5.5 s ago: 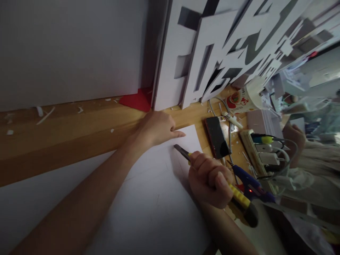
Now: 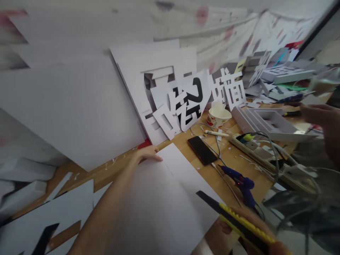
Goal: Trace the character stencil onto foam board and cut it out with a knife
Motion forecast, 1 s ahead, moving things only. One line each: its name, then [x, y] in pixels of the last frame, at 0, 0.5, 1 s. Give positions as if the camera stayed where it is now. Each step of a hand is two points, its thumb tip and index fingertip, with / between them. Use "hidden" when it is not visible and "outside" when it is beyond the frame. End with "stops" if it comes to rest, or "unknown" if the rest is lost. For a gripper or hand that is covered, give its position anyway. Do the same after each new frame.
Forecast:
white foam board sheet with traced outline: [154, 212] [155, 204] [172, 222]
left hand: [164, 152]/[160, 155] [137, 138]/[131, 134] [123, 188]/[122, 184]

